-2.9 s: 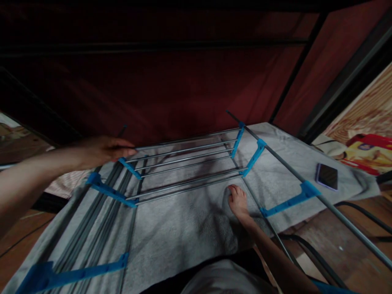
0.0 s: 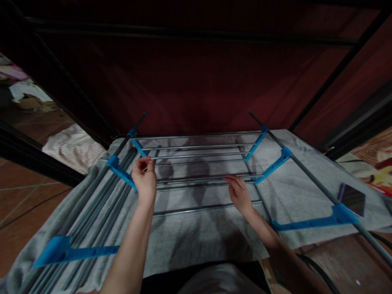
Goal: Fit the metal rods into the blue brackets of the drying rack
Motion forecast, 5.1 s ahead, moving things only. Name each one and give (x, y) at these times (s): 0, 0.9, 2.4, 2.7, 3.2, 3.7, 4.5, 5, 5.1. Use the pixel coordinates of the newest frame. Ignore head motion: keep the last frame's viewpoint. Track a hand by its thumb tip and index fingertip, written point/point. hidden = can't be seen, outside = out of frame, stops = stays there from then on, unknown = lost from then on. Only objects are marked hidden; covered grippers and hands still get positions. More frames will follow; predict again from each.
left hand: (153, 162)/(150, 160) (137, 142)/(137, 137) (141, 142)/(137, 138) stops
right hand: (231, 186)/(222, 180) (168, 141)/(162, 136) (176, 140)/(180, 137) (176, 140)/(180, 138) (176, 139)/(180, 140) stops

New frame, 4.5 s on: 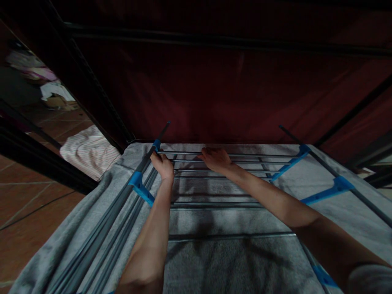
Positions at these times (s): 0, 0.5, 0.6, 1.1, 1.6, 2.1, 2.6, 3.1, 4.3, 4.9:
left hand: (162, 154)/(159, 147) (162, 152)/(157, 146) (162, 152)/(157, 146) (162, 152)/(158, 147) (162, 152)/(158, 146) (163, 156)/(156, 149) (197, 153)/(197, 147) (198, 153)/(198, 148) (192, 153)/(193, 146) (200, 155)/(200, 145)

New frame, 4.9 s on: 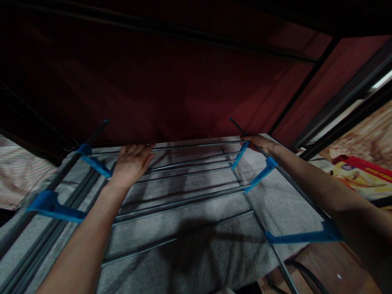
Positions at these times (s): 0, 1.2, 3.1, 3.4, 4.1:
left hand: (155, 156)/(156, 145) (183, 151)/(193, 144) (167, 165)/(173, 154) (116, 185)/(109, 180) (120, 177)/(115, 176)
right hand: (240, 139)/(242, 137) (242, 135)/(241, 137) (242, 133)/(242, 135) (204, 169)/(198, 167) (164, 171)/(165, 170)

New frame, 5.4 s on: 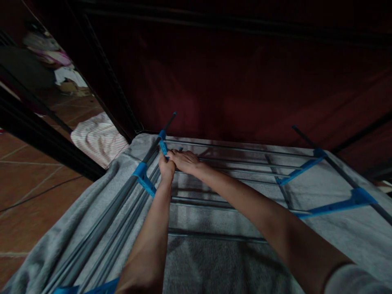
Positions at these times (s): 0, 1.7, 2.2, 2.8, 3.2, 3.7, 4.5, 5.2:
left hand: (173, 157)/(170, 154) (173, 154)/(170, 152) (174, 157)/(172, 154) (175, 157)/(172, 155) (174, 158)/(172, 155) (170, 143)/(170, 144) stops
right hand: (172, 158)/(169, 159) (165, 154)/(167, 154) (176, 157)/(175, 158) (175, 157)/(175, 159) (177, 160)/(172, 157) (191, 146)/(186, 145) (164, 142)/(169, 143) (165, 142)/(172, 143)

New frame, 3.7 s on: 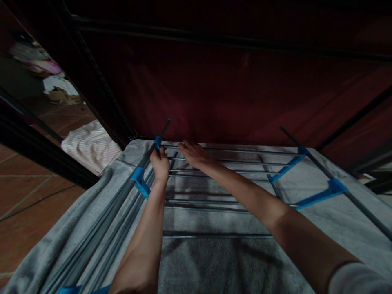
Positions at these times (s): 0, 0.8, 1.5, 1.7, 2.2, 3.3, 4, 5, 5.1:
left hand: (163, 147)/(163, 148) (164, 149)/(163, 147) (162, 149)/(163, 148) (163, 148)/(163, 147) (164, 149)/(163, 146) (167, 154)/(163, 150) (165, 155)/(164, 155) (162, 163)/(158, 161) (173, 167)/(172, 164)
right hand: (183, 150)/(179, 148) (157, 147)/(162, 147) (158, 146)/(165, 147) (163, 147)/(164, 148) (162, 148)/(164, 150) (205, 164)/(200, 158) (201, 164)/(202, 164) (254, 173)/(251, 168) (275, 178)/(278, 173)

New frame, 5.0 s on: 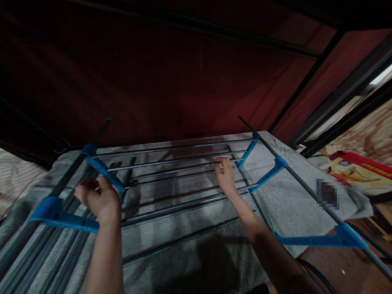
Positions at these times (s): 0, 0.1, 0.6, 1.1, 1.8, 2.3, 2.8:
left hand: (105, 180)/(100, 178) (122, 181)/(121, 177) (186, 164)/(188, 158) (185, 162)/(186, 158) (183, 162)/(185, 158) (184, 163)/(186, 157) (194, 187)/(199, 184)
right hand: (218, 166)/(214, 161) (237, 165)/(239, 160) (242, 156)/(244, 156) (242, 156)/(241, 155) (240, 156)/(240, 156) (239, 157)/(238, 156) (247, 180)/(242, 176)

